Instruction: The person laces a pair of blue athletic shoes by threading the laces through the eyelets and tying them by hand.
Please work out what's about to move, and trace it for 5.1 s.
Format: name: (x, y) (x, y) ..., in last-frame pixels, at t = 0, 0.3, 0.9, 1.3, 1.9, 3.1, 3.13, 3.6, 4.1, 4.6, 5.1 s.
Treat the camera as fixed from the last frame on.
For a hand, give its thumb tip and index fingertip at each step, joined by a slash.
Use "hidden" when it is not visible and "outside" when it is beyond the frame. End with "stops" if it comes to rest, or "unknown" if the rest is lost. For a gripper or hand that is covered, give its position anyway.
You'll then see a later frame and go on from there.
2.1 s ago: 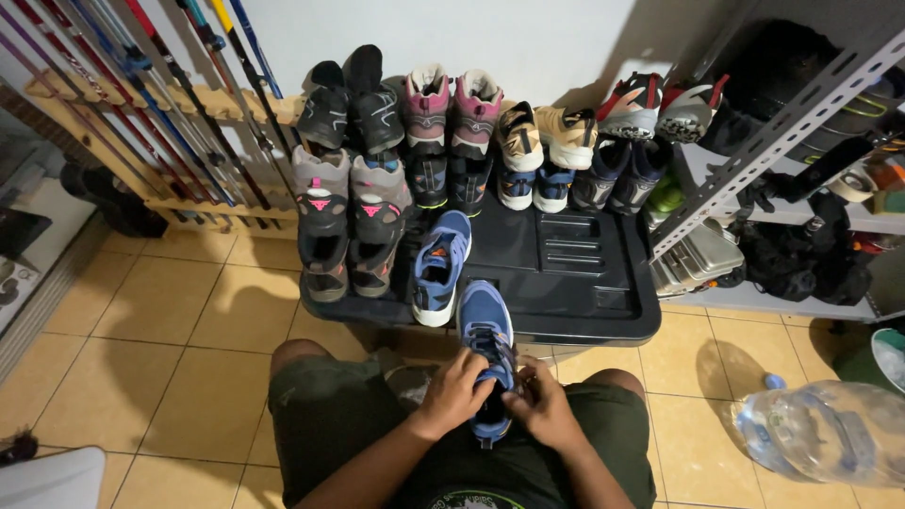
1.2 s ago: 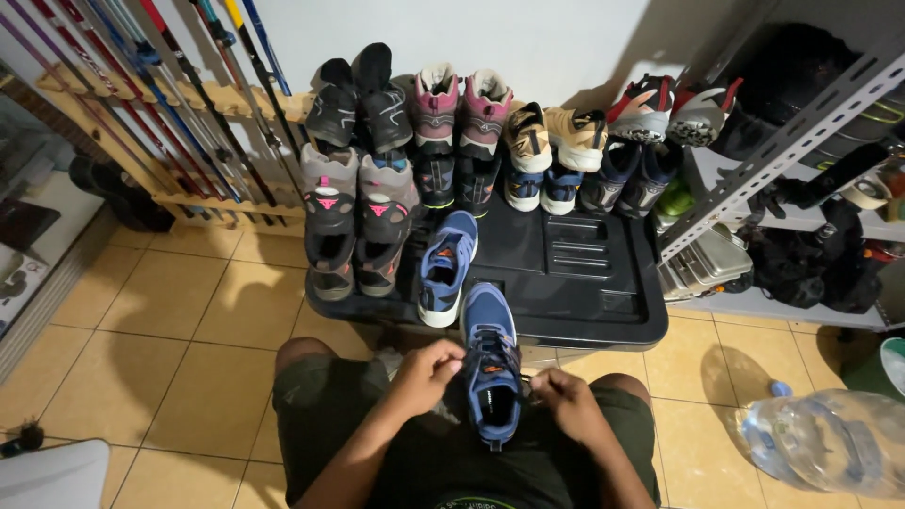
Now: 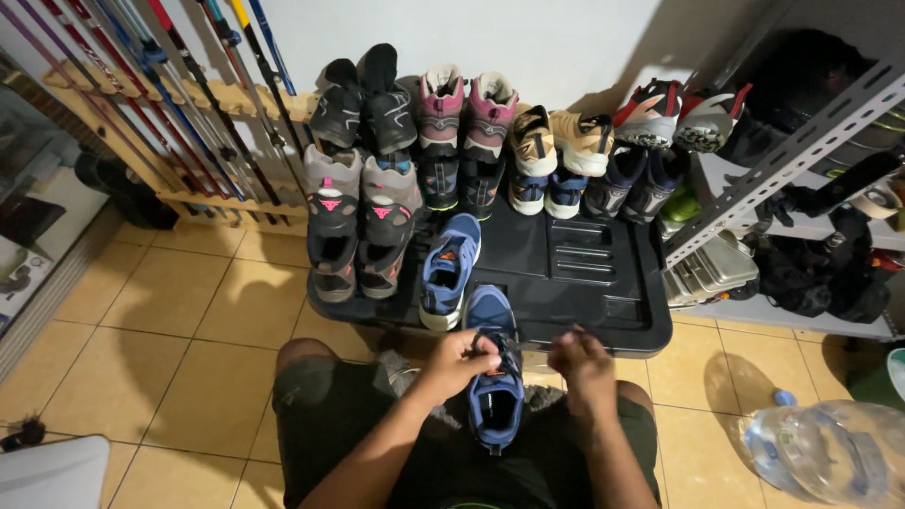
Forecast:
left hand: (499, 360)/(497, 356) (498, 352)/(503, 346) (486, 352)/(491, 356) (369, 353)/(355, 345) (469, 370)/(478, 363) (493, 379)/(512, 369) (495, 377)/(512, 367) (491, 364)/(512, 360) (500, 341)/(506, 335) (500, 341)/(508, 333) (498, 349)/(507, 340)
right hand: (562, 341)/(571, 330) (502, 376)/(507, 351) (543, 362)/(538, 353) (629, 388)/(633, 380) (524, 377)/(520, 370) (543, 391)/(542, 396) (542, 394)/(540, 400) (513, 395)/(517, 396) (626, 442)/(622, 439) (542, 381)/(542, 378) (527, 406)/(533, 414)

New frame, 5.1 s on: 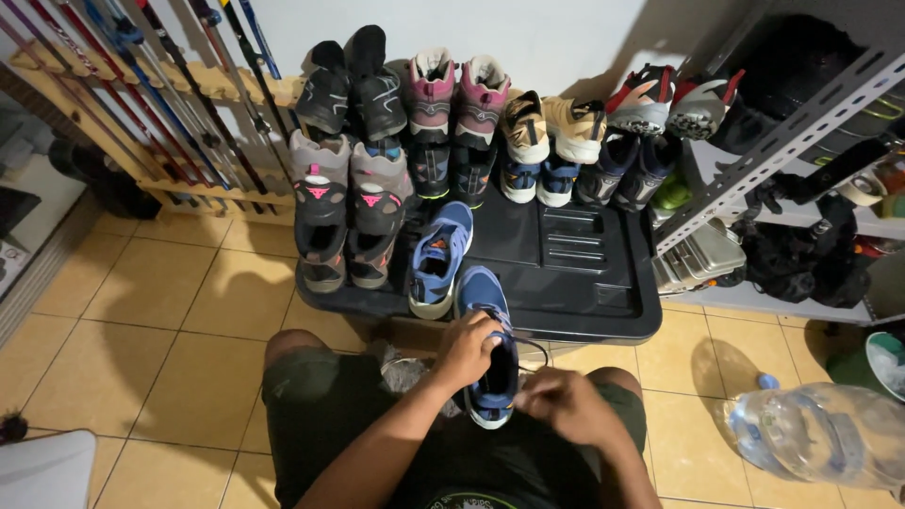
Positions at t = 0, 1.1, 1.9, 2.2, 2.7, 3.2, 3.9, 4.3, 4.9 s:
blue athletic shoe with black laces: (488, 344) (484, 331) (485, 329) (485, 341) (489, 341) (489, 332) (490, 330) (496, 326) (498, 323)
left hand: (490, 339)/(499, 330) (493, 348)/(501, 342) (492, 359)/(498, 345) (469, 350)/(475, 338) (460, 357)/(466, 356) (466, 370)/(471, 368) (473, 364)/(468, 336) (482, 346)/(468, 348) (487, 353)/(475, 353)
right hand: (519, 395)/(525, 403) (491, 377)/(501, 368) (504, 366)/(506, 342) (498, 357)/(501, 353) (508, 357)/(510, 353) (502, 356)/(506, 352) (493, 360)/(503, 354) (483, 378)/(492, 377) (493, 376)/(498, 367)

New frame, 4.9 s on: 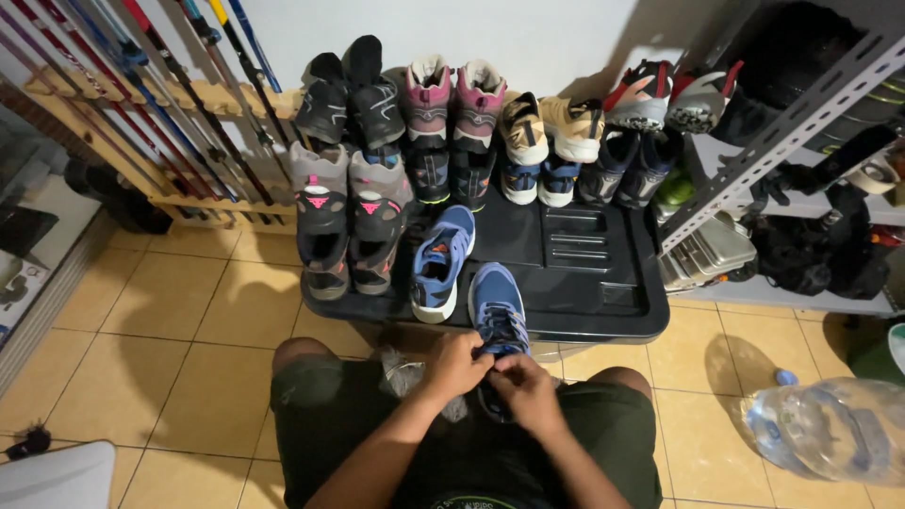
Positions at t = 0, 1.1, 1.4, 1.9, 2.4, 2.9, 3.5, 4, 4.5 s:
blue athletic shoe with black laces: (499, 325) (500, 326) (502, 327) (514, 325) (491, 346) (487, 345) (467, 334) (505, 346) (502, 363)
left hand: (489, 355)/(477, 355) (500, 368)/(487, 354) (502, 376)/(494, 359) (493, 353)/(484, 355) (486, 348)/(480, 309) (483, 340)/(468, 305) (448, 308)/(444, 299) (440, 318)/(423, 290) (441, 318)/(433, 303)
right hand: (496, 378)/(500, 370) (480, 413)/(489, 370) (502, 369)/(504, 380) (527, 349)/(525, 339) (551, 368)/(522, 354) (547, 371)/(529, 362) (562, 376)/(573, 358) (549, 384)/(549, 361) (541, 408)/(555, 359)

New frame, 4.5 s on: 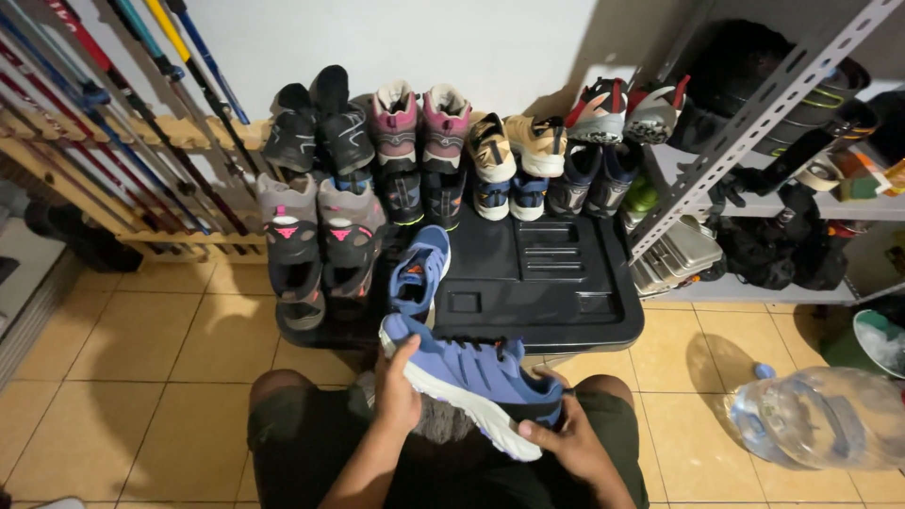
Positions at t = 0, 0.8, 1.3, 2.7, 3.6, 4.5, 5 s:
blue athletic shoe with black laces: (474, 382) (604, 279) (626, 246) (622, 268) stops
blue athletic shoe with black laces: (419, 273) (419, 273) (432, 249) (467, 352) (455, 364) (462, 348) (466, 353)
left hand: (416, 340)/(408, 325) (469, 395)/(468, 377) (419, 350)/(399, 311) (478, 402)/(480, 380) (466, 387)/(458, 367) (469, 386)/(471, 373) (461, 395)/(472, 385)
right hand: (520, 423)/(532, 372) (603, 330)/(645, 317) (613, 298)/(663, 283) (481, 371)/(481, 354) (499, 379)/(494, 362) (477, 389)/(478, 386) (484, 394)/(487, 402)

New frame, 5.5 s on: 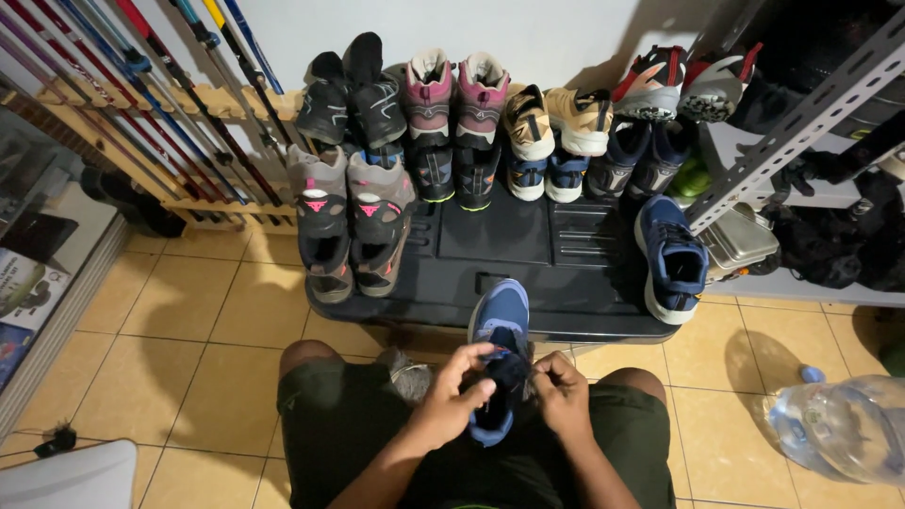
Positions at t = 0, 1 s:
right hand: (536, 374)/(539, 383) (493, 388)/(489, 389)

